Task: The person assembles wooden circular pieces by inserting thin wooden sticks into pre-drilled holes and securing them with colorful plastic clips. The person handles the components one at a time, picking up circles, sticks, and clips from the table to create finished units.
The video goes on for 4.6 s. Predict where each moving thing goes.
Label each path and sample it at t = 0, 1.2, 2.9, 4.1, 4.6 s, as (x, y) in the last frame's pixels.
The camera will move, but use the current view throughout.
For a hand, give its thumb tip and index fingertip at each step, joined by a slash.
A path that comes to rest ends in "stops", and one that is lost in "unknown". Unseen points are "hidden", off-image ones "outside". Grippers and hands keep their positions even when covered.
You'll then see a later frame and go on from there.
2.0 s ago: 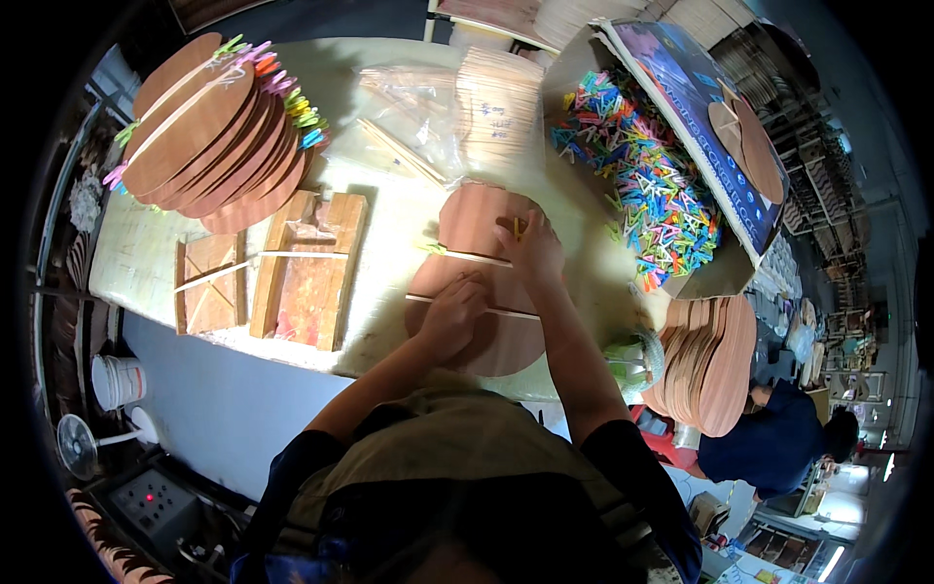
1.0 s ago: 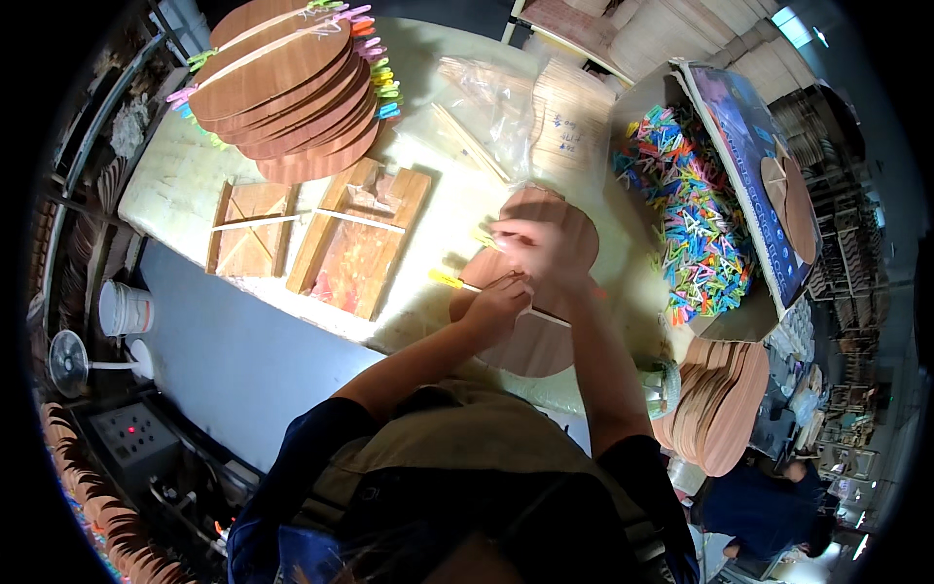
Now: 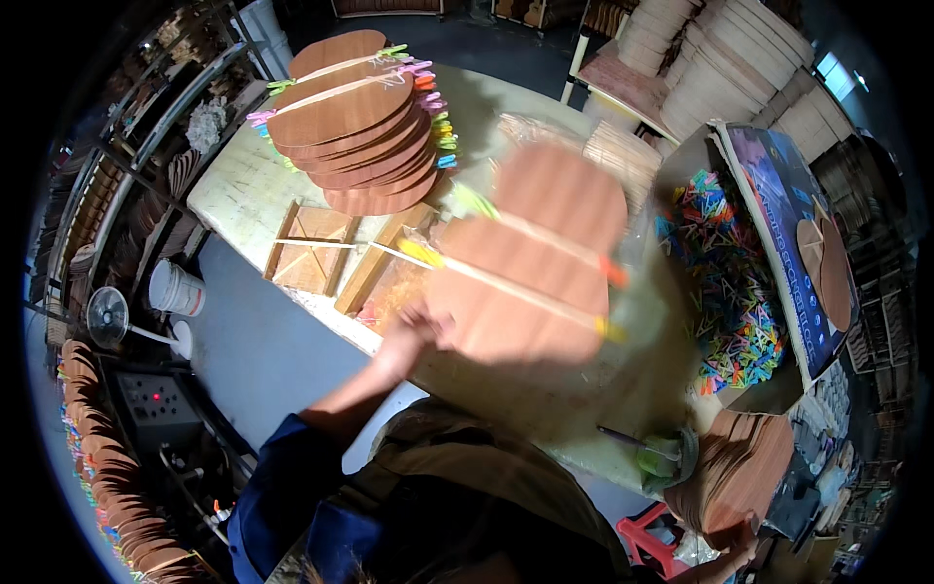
guitar-shaped wooden panel with yellow and orange clips: (528, 260) (345, 82) stops
guitar-shaped wooden panel: (750, 479) (552, 329) (552, 326) stops
short thin wooden stick: (400, 254) (400, 254) (570, 317) hidden (566, 313)
yellow plastic clip: (420, 253) (260, 105) stops
left hand: (449, 314)/(448, 307) (320, 168)/(303, 159) (567, 319)/(565, 315) stops
right hand: (749, 519)/(749, 531) (585, 396)/(584, 387) (614, 351)/(615, 350) (496, 269)/(497, 268) (693, 279)/(723, 278)

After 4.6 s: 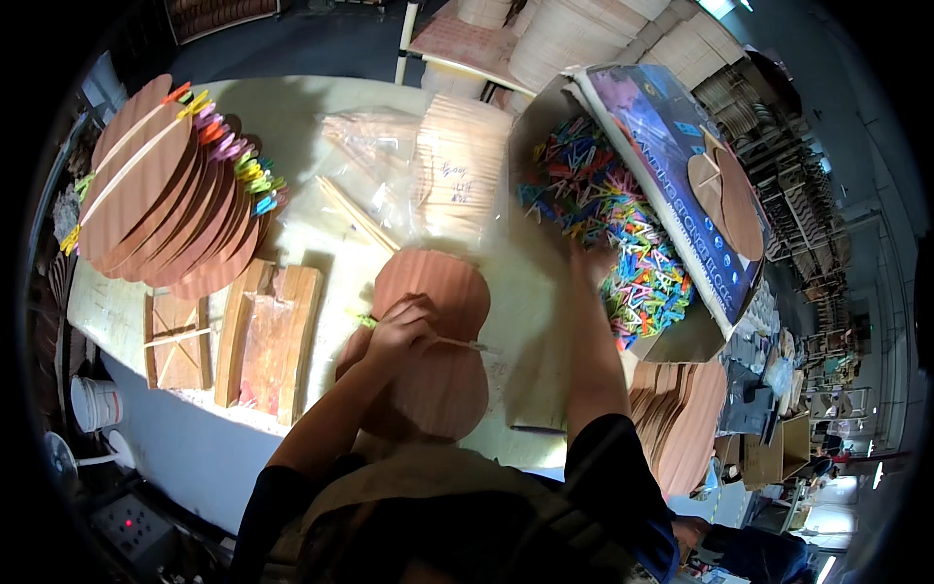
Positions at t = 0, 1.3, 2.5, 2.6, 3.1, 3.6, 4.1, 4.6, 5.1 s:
guitar-shaped wooden panel: (423, 345) (421, 350) (421, 350) (421, 350) (421, 350) (424, 353) (410, 350) (101, 180) (105, 188)
short thin wooden stick: (430, 337) (425, 335) (425, 335) (425, 335) (425, 335) (421, 332) (417, 330) (90, 148) (93, 168)
long thin wooden stick: (178, 337) (144, 339) (418, 389) (418, 389) (363, 370) (420, 386) (408, 389) (68, 230) (69, 226)
white plastic clip: (486, 349) (486, 349) (486, 349) (486, 349) (486, 349) (489, 350) (492, 351) (113, 119) (95, 148)
light green plastic clip: (362, 318) (362, 318) (362, 318) (362, 318) (362, 318) (362, 318) (342, 316) hidden (65, 208)
white plastic clip: hidden hidden (499, 406) (499, 406) (499, 406) (499, 406) (507, 411) (101, 178) (64, 204)
light green plastic clip: hidden hidden hidden hidden (331, 353) (348, 375) (313, 373) (44, 268) (60, 261)
handful of green and blue clips: hidden (532, 324) (529, 326) (530, 313) (540, 343) stops
left hand: (431, 337)/(429, 334) (162, 335)/(160, 330) (418, 384)/(419, 384) (419, 383)/(419, 383) (416, 382)/(421, 373) (400, 386)/(406, 372) (358, 425)/(358, 414) (86, 282)/(64, 294) (120, 270)/(65, 231)
right hand: (569, 239)/(603, 229) (519, 361)/(534, 363) (520, 344)/(535, 324) (517, 339)/(528, 317) (322, 338)/(318, 335) (379, 344)/(380, 327) (528, 399)/(520, 388) (400, 374)/(380, 364) (293, 291)/(285, 290)

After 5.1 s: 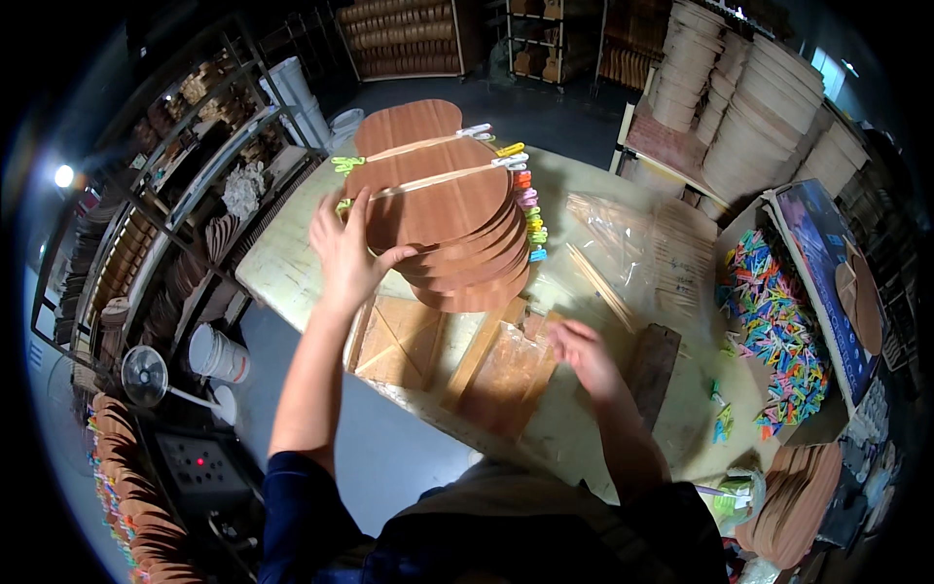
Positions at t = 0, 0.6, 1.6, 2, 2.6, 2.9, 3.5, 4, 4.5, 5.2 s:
guitar-shaped wooden panel: (423, 172) (436, 171) (408, 174) (402, 180) (419, 173) (420, 174) (308, 319) hidden hidden hidden
stack of clipped wooden panels: (460, 251) (463, 234) (455, 221) (449, 225) (446, 219) (442, 210) (326, 333) hidden hidden hidden
short thin wooden stick: (413, 146) (424, 143) (388, 156) (383, 159) (408, 153) (410, 155) (300, 325) hidden hidden hidden
long thin wooden stick: (430, 180) (449, 176) (425, 179) (424, 181) (450, 181) (448, 189) (384, 385) outside hidden hidden
white plastic clip: (474, 133) (501, 118) (443, 125) (436, 127) (461, 126) (468, 126) (373, 277) hidden hidden hidden
light green plastic clip: (347, 164) (358, 163) (337, 188) (332, 195) (347, 184) (348, 185) (232, 385) hidden hidden hidden
white plastic clip: (511, 162) (552, 137) (483, 149) (472, 149) (501, 153) (509, 159) (436, 420) hidden hidden hidden
light green plastic clip: (344, 206) (350, 205) (338, 231) (331, 238) (348, 227) (348, 235) (283, 474) hidden hidden hidden
left hand: (410, 251)/(363, 183) (414, 260)/(416, 176) (428, 254)/(408, 184) (425, 260)/(403, 190) (427, 258)/(417, 185) (431, 272)/(415, 194) (342, 490)/(314, 468) unknown
right hand: (562, 329)/(551, 327) (521, 275)/(519, 280) (516, 253)/(507, 260) (518, 249)/(505, 259) (508, 236)/(488, 238) (505, 227)/(486, 227) (421, 282)/(402, 277) outside unknown

